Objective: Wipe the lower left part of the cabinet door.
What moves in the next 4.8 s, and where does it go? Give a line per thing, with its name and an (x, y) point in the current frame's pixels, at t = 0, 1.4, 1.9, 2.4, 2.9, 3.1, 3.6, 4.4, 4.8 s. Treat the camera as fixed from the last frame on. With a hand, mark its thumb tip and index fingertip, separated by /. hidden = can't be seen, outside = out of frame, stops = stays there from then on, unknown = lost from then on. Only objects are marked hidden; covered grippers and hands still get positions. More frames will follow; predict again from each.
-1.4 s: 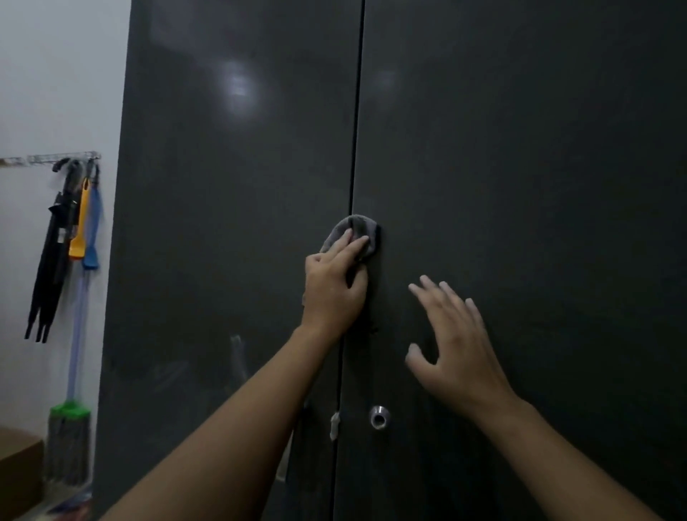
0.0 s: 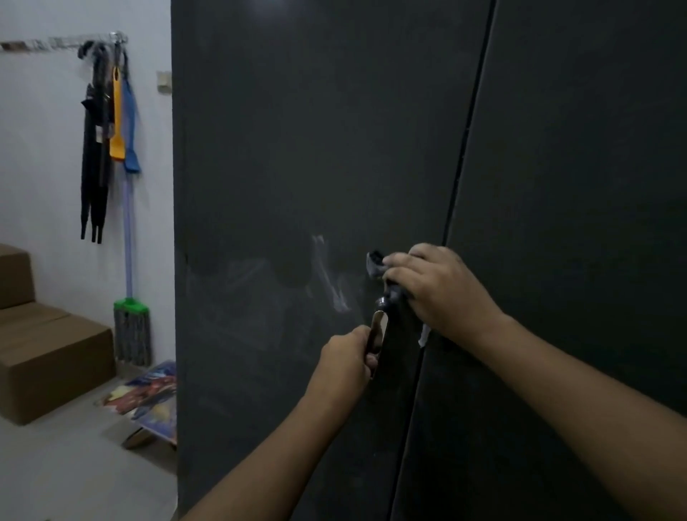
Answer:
gray cleaning cloth: (382, 271) (312, 226) (306, 325) (333, 285) (256, 293) (228, 247) (242, 285) (195, 296) (252, 281)
left hand: (364, 351)/(381, 354) (319, 244)/(309, 220) (314, 335)/(313, 316) (352, 304)/(356, 285) (250, 307)/(265, 293) (219, 265)/(226, 247) (239, 306)/(247, 283) (190, 292)/(191, 287) (256, 300)/(259, 275)
right hand: (407, 289)/(390, 278) (362, 330)/(343, 324) (358, 329)/(343, 326) (359, 331)/(348, 308) (340, 329)/(358, 332) (342, 333)/(365, 344) (344, 329)/(363, 341) stops

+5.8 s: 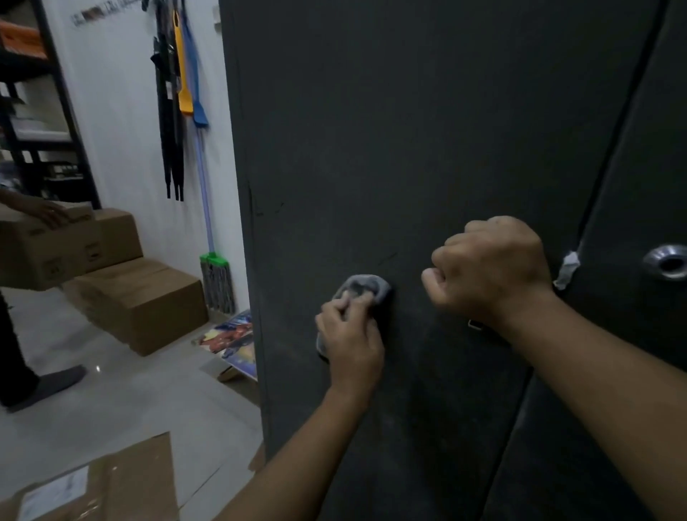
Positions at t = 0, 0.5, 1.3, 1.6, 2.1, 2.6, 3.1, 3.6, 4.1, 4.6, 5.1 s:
gray cleaning cloth: (357, 299) (355, 281) (453, 403) (470, 356) (498, 376) (550, 311) (522, 367) (450, 389) (352, 333) (269, 317) (278, 383)
left hand: (367, 320)/(371, 296) (359, 299)/(367, 281) (482, 435)/(504, 411) (502, 355)/(518, 364) (510, 424)/(531, 376) (563, 343)/(558, 301) (508, 409)/(538, 358) (503, 439)/(487, 395) (344, 359)/(351, 322) (260, 319)/(254, 293) (273, 382)/(268, 364)
right hand: (443, 264)/(467, 278) (440, 260)/(464, 276) (440, 263)/(461, 278) (441, 269)/(460, 286) (660, 267)/(614, 222) outside/(668, 234) outside/(678, 235) (530, 367)/(489, 298) (428, 401)/(407, 339) (402, 395)/(388, 339) (379, 410)/(368, 357)

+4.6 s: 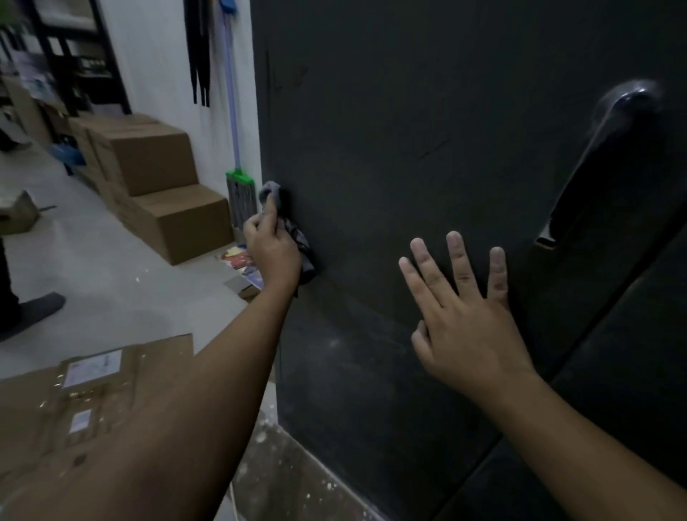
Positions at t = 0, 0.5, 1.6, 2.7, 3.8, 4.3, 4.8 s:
gray cleaning cloth: (283, 224) (289, 298) (265, 114) (373, 333) (497, 340) (498, 417) (506, 386)
left hand: (273, 225)/(268, 196) (284, 296)/(280, 278) (268, 138)/(262, 99) (379, 351)/(393, 330) (499, 354)/(516, 326) (525, 442)/(547, 431) (520, 402)/(535, 378)
right hand: (424, 321)/(417, 259) (393, 335)/(388, 279) (380, 231)/(369, 174) (481, 352)/(488, 302) (601, 432)/(627, 385) (627, 452)/(657, 402) (613, 454)/(641, 401)

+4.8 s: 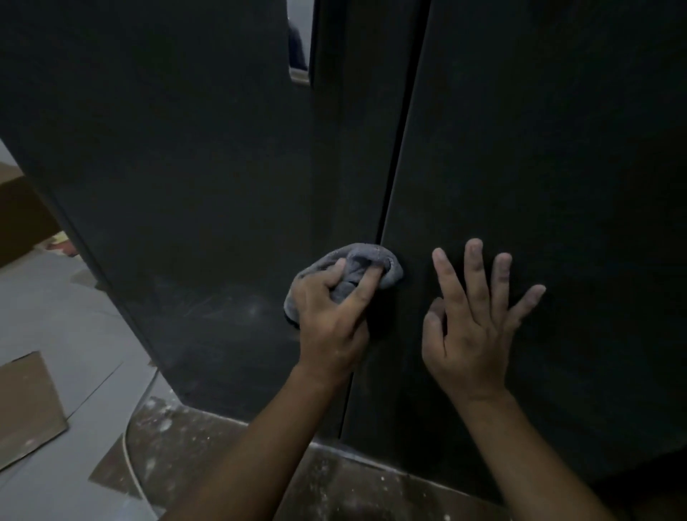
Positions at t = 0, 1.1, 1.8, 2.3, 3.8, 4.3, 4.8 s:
gray cleaning cloth: (346, 274) (123, 290) (163, 341) (145, 338) (156, 330) (260, 343) (217, 280)
left hand: (361, 285)/(368, 257) (114, 290)/(110, 274) (147, 335)/(149, 327) (127, 335)/(123, 323) (167, 336)/(161, 328) (280, 353)/(277, 336) (228, 292)/(218, 271)
right hand: (440, 302)/(449, 245) (313, 326)/(290, 272) (276, 323)/(257, 277) (259, 339)/(234, 299) (236, 342)/(217, 300) (326, 357)/(308, 310) (334, 352)/(308, 311)

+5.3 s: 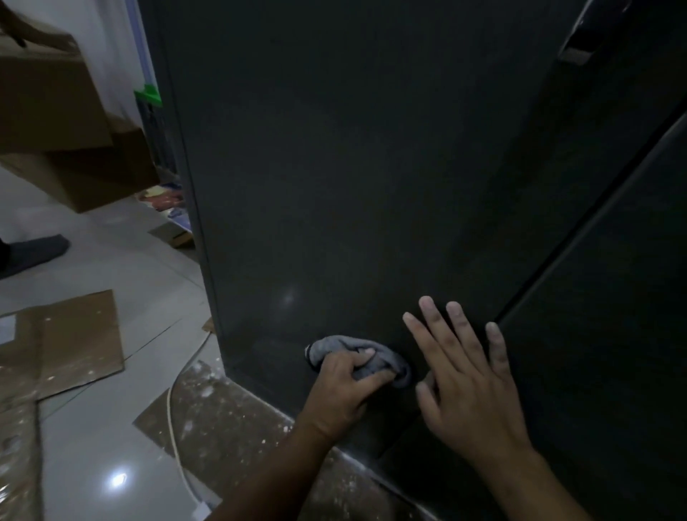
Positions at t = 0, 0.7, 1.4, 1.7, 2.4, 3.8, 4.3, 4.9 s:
gray cleaning cloth: (359, 358) (294, 366) (256, 356) (301, 355) (369, 419) (374, 410) (486, 335) (459, 403)
left hand: (381, 385)/(391, 365) (314, 386)/(317, 383) (255, 354)/(249, 340) (311, 362)/(299, 348) (391, 447)/(398, 437) (371, 424)/(376, 405) (475, 359)/(476, 328) (448, 412)/(462, 397)
right hand: (428, 381)/(414, 313) (389, 392)/(370, 340) (385, 382)/(363, 336) (388, 384)/(365, 336) (419, 415)/(401, 360) (402, 410)/(381, 375) (560, 402)/(582, 332) (588, 456)/(596, 363)

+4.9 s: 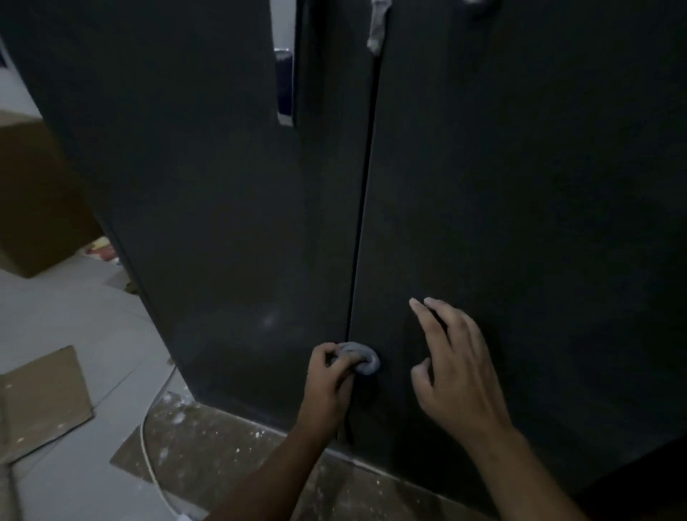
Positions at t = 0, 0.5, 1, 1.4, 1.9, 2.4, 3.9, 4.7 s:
gray cleaning cloth: (356, 361) (412, 90) (435, 203) (483, 116) (660, 235) outside (398, 347) (360, 392)
left hand: (349, 370)/(358, 355) (406, 124)/(411, 80) (478, 257)/(462, 211) (479, 157)/(485, 100) (686, 262)/outside outside (391, 370)/(404, 342) (369, 402)/(358, 379)
right hand: (423, 369)/(414, 303) (481, 363)/(501, 282) (508, 350)/(603, 294) (548, 340)/(635, 309) outside outside (574, 389)/outside (456, 411)/(519, 374)

